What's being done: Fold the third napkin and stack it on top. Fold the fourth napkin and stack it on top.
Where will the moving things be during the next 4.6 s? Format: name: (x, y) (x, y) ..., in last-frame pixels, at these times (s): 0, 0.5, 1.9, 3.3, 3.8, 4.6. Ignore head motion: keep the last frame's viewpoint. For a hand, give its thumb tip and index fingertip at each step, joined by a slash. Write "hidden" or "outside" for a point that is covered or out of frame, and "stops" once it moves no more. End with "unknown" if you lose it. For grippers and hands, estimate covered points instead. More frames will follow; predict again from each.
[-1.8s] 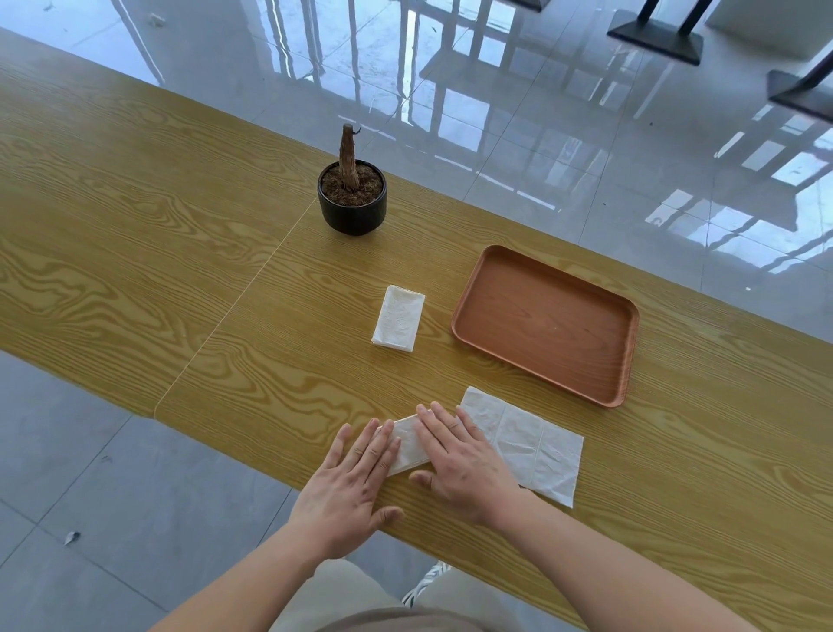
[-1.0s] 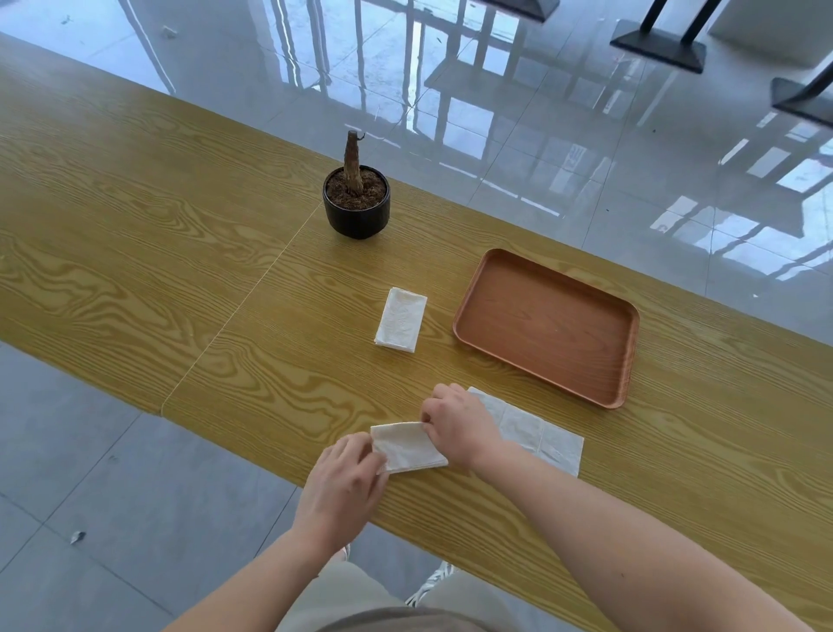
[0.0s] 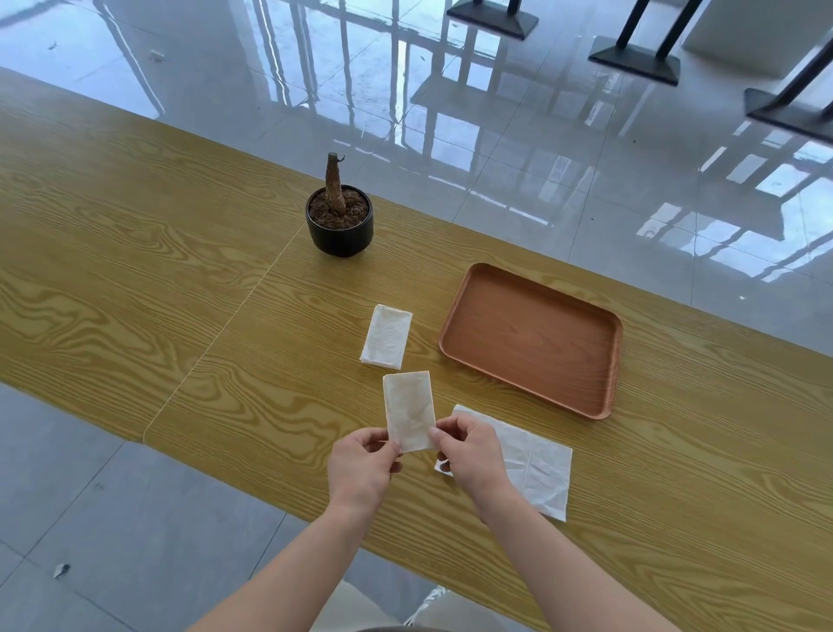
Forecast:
white paper napkin: (409, 410) (395, 375) (389, 330) stops
white paper napkin: (515, 463) (515, 463) (515, 463) (490, 455) stops
left hand: (400, 438)/(397, 438) (380, 395)/(377, 397) (369, 340)/(366, 343) (461, 443)/(460, 426) (460, 490)/(461, 458) (457, 491)/(464, 455)
right hand: (431, 431)/(430, 436) (409, 397)/(411, 402) (399, 347)/(403, 353) (537, 454)/(532, 448) (556, 499)/(551, 488) (547, 494)/(556, 485)

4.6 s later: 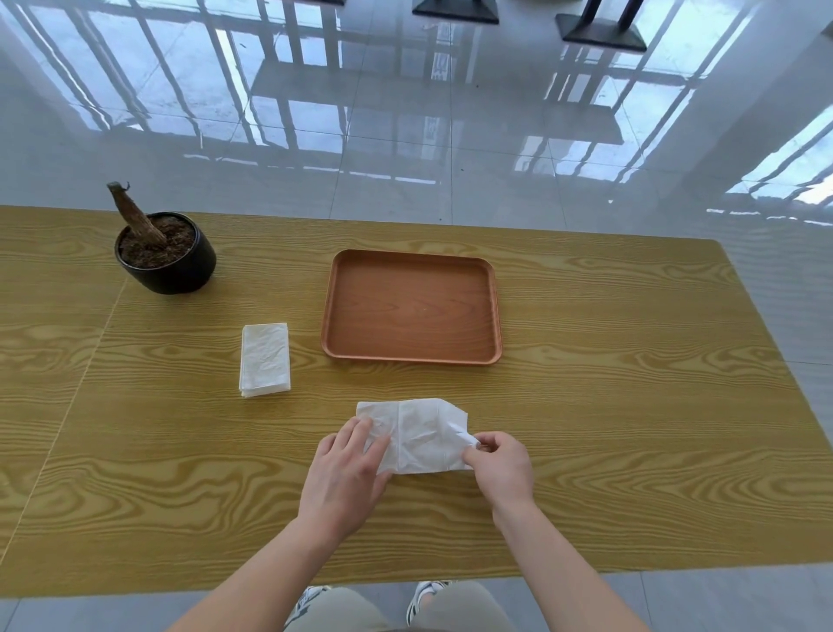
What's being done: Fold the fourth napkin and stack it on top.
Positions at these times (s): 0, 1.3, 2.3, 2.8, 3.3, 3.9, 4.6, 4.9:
white paper napkin: (414, 437) (396, 433) (403, 447) (401, 446) (404, 442) (404, 462) (404, 467) (401, 469)
left hand: (383, 486)/(380, 449) (398, 514)/(403, 472) (380, 447)/(374, 428) (385, 424)/(371, 390) (374, 414)/(377, 412) (363, 472)/(374, 467) (401, 513)/(389, 456) (408, 534)/(384, 465)
right hand: (465, 452)/(471, 440) (422, 479)/(420, 454) (433, 424)/(435, 414) (425, 403)/(429, 405) (435, 411)/(427, 392) (440, 459)/(431, 461) (413, 494)/(407, 445) (403, 515)/(410, 449)

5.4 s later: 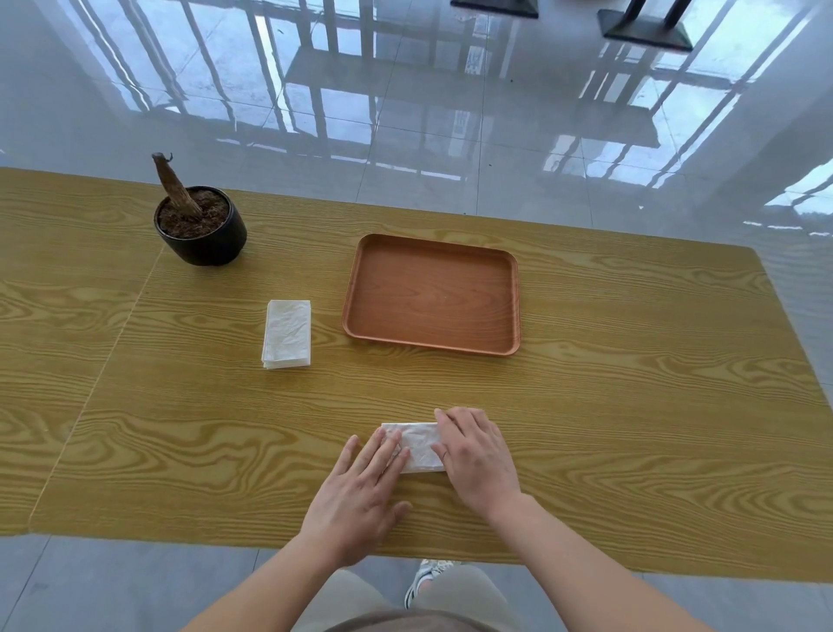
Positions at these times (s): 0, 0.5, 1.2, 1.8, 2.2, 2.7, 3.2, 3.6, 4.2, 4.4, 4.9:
white paper napkin: (415, 447) (416, 451) (389, 400) (354, 395) (307, 372) (284, 336) (286, 324) (284, 324) (285, 327) (285, 328) hidden
left hand: (407, 495)/(402, 450) (394, 453)/(380, 427) (396, 430)/(395, 437) (345, 422)/(343, 422) (294, 394)/(290, 391) (269, 355)/(266, 352) (269, 337)/(269, 339) (267, 336)/(269, 341) (268, 343)/(262, 337) (263, 346)/(258, 342) (243, 351)/(226, 349)
right hand: (435, 448)/(439, 414) (445, 443)/(444, 442) (408, 423)/(416, 423) (375, 416)/(379, 417) (330, 392)/(335, 394) (300, 355)/(306, 355) (300, 339)/(307, 343) (298, 339)/(305, 343) (299, 340)/(308, 343) (303, 338)/(311, 345) (283, 360)/(279, 369)

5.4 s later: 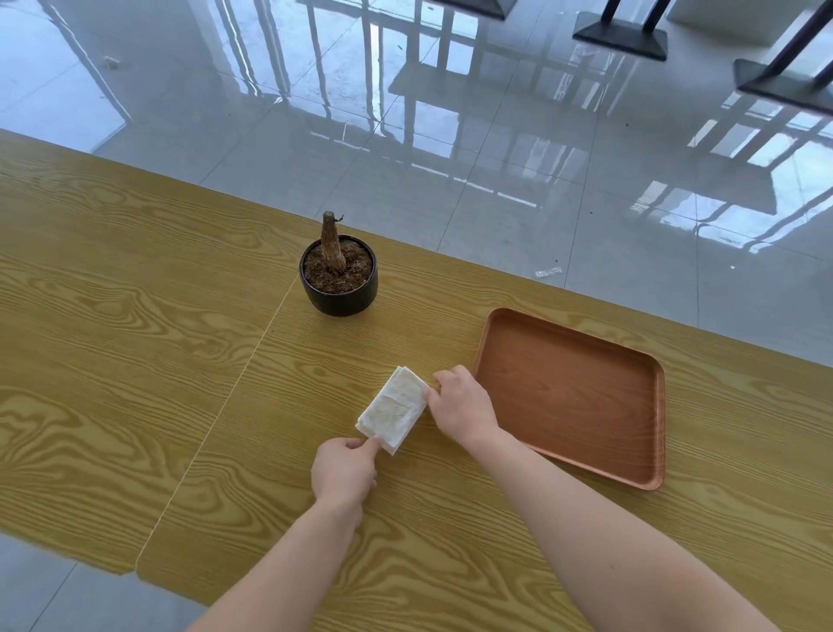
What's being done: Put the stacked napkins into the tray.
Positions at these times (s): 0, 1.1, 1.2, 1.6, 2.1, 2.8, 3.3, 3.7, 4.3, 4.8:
stack of folded white napkins: (393, 409) (387, 410) (388, 409) (391, 408) (402, 407) (498, 403) (526, 371) (528, 363) (526, 365) (525, 344)
left hand: (379, 433)/(376, 450) (373, 416)/(357, 420) (376, 418)/(360, 419) (376, 421)/(365, 409) (381, 417)/(372, 403) (473, 408)/(471, 391) (502, 376)/(493, 366) (501, 365)/(499, 355) (484, 378)/(490, 377) (486, 359)/(492, 360)
right hand: (426, 384)/(436, 381) (422, 404)/(431, 407) (421, 404)/(432, 407) (417, 408)/(428, 411) (427, 421)/(440, 424) (526, 423)/(540, 425) (549, 386)/(561, 388) (547, 378)/(557, 381) (540, 393)/(551, 384) (542, 368)/(551, 367)

